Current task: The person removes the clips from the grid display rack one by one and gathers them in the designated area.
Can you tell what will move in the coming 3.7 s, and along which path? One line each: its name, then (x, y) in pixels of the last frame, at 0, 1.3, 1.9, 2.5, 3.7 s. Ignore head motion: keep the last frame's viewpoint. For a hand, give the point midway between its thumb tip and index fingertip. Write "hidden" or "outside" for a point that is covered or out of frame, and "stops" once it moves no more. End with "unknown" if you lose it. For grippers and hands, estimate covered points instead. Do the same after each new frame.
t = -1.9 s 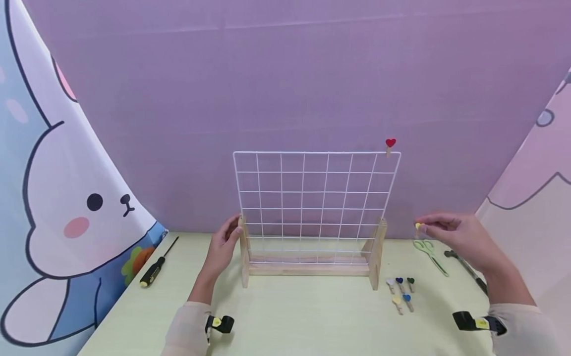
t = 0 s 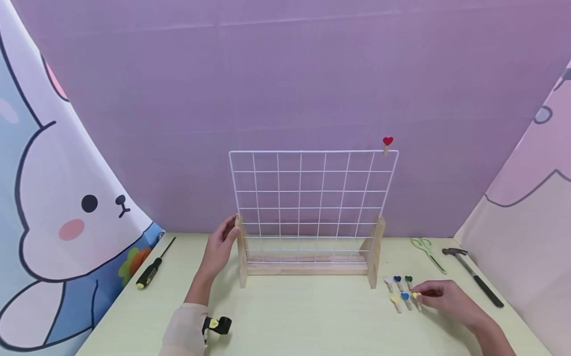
right hand: (414, 297) (413, 296) (437, 260) (432, 188) (397, 140)

